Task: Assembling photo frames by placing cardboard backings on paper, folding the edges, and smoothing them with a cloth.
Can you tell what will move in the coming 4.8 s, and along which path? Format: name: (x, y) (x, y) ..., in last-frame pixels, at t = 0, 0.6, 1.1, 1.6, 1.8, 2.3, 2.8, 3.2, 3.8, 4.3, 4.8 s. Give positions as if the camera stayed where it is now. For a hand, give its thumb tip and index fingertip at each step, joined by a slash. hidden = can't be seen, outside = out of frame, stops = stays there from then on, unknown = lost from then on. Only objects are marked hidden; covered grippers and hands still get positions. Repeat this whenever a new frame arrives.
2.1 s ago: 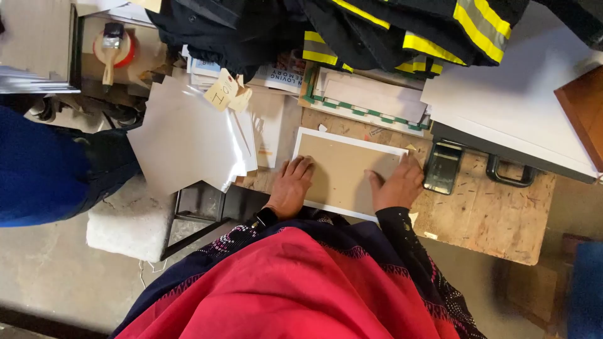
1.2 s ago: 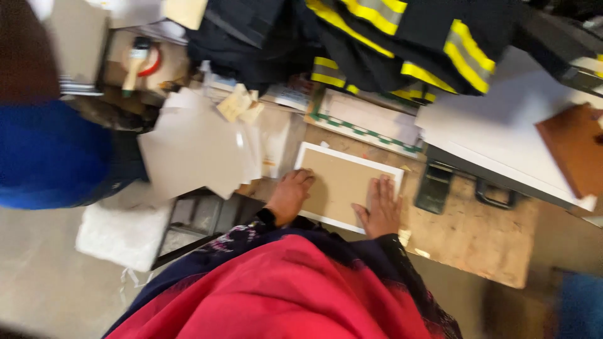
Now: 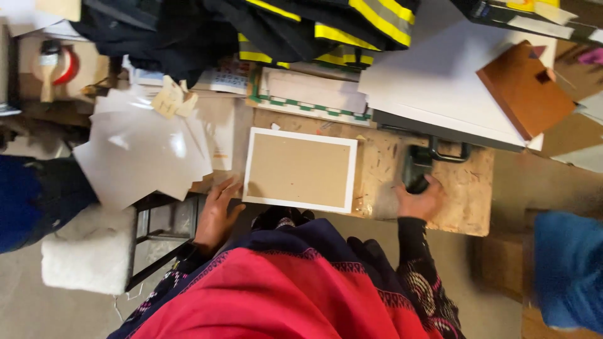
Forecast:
black smartphone: (416, 169) (420, 183) (398, 180) stops
left hand: (243, 206)/(240, 184) (252, 207)/(250, 184) (238, 217)/(231, 197) (209, 202)/(205, 181) (199, 198)/(197, 175) (169, 182)/(164, 162) (166, 181)/(163, 161) (161, 184)/(156, 163) (167, 183)/(160, 163) (197, 197)/(195, 181) (202, 199)/(202, 188)
right hand: (401, 189)/(426, 177) (402, 199)/(429, 184) (377, 187)/(390, 168) (341, 187)/(342, 171) (334, 187)/(336, 171) (322, 189)/(321, 172) (323, 191)/(324, 173) (321, 190)/(323, 173) (326, 188)/(325, 173) (327, 194)/(325, 180) (333, 190)/(333, 183)

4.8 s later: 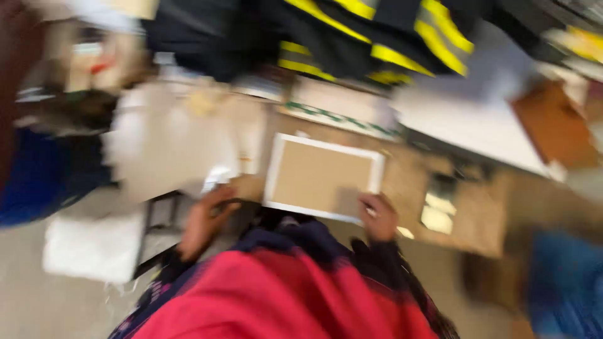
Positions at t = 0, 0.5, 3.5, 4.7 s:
crumpled black cloth: hidden hidden outside (428, 187)
right hand: (360, 205)/(360, 198) (372, 207)/(368, 198) (341, 177)/(345, 161) (392, 210)/(394, 195)

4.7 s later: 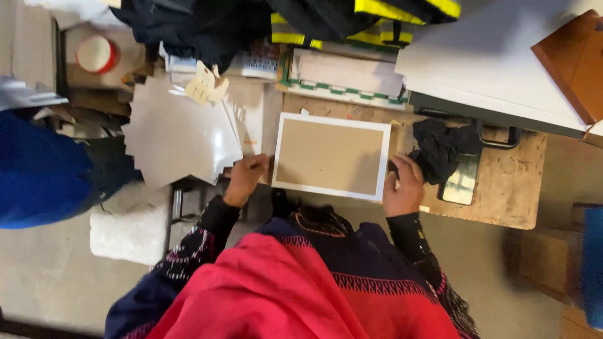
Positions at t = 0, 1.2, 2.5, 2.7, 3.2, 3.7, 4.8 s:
left hand: (262, 167)/(267, 162) (273, 157)/(269, 151) (260, 168)/(259, 157) (255, 173)/(257, 159) (245, 173)/(246, 160) stops
right hand: (394, 176)/(394, 158) (369, 176)/(381, 165) (371, 178)/(382, 172) stops

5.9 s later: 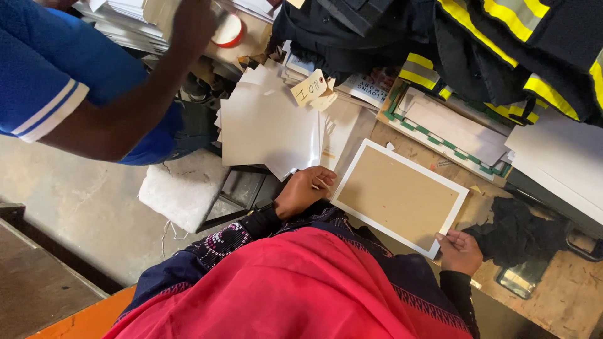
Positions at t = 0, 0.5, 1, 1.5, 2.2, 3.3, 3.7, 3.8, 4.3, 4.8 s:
left hand: (325, 193)/(334, 181) (330, 195)/(335, 181) (330, 197)/(336, 182) (330, 197)/(336, 181) (330, 198)/(335, 182) (278, 137)/(272, 113) (268, 130)/(260, 103) (264, 126)/(254, 98) (252, 99)/(237, 67) (246, 96)/(235, 61)

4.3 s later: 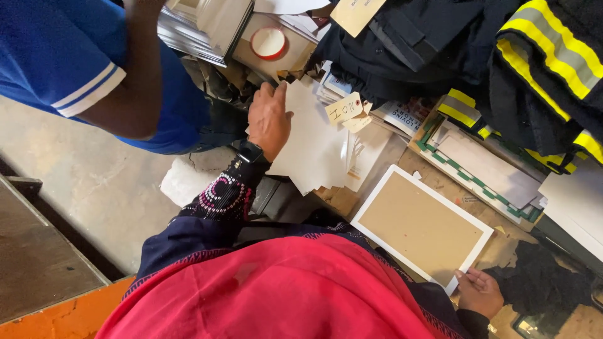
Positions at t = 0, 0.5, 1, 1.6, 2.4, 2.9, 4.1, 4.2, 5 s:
white paper sheet: hidden hidden hidden outside outside outside (513, 209) (514, 256) (451, 221)
left hand: (289, 114)/(281, 82) (285, 110)/(280, 76) (285, 115)/(287, 82) (249, 110)/(247, 76) (163, 62)/(156, 12) (194, 21)/outside (358, 148)/(355, 140) (398, 188)/(398, 176) (393, 182)/(385, 183)
right hand: (458, 271)/(469, 272) (458, 272)/(468, 273) (458, 271)/(469, 273) (480, 266)/(500, 261) (415, 185)/(431, 177) (298, 111)/(322, 75) (496, 229)/(508, 233) (522, 268)/(533, 276) (480, 248)/(482, 259)

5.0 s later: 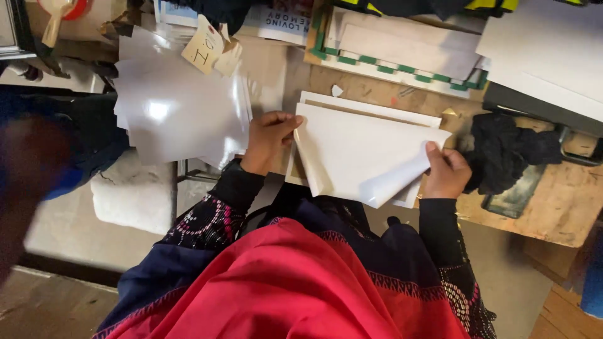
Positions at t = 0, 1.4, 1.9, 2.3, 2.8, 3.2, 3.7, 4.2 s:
white paper sheet: (366, 153) (359, 127) (374, 128) (379, 127) (375, 130) (369, 130) (365, 127) (365, 126)
left hand: (303, 118)/(297, 121) (301, 108)/(299, 104) (310, 108)/(312, 100) (312, 110)/(312, 102) (311, 111)/(310, 104) (306, 110)/(305, 103) (304, 110)/(294, 103) (306, 110)/(301, 106)
right hand: (430, 145)/(434, 156) (419, 139)/(431, 144) (423, 139)/(429, 146) stops

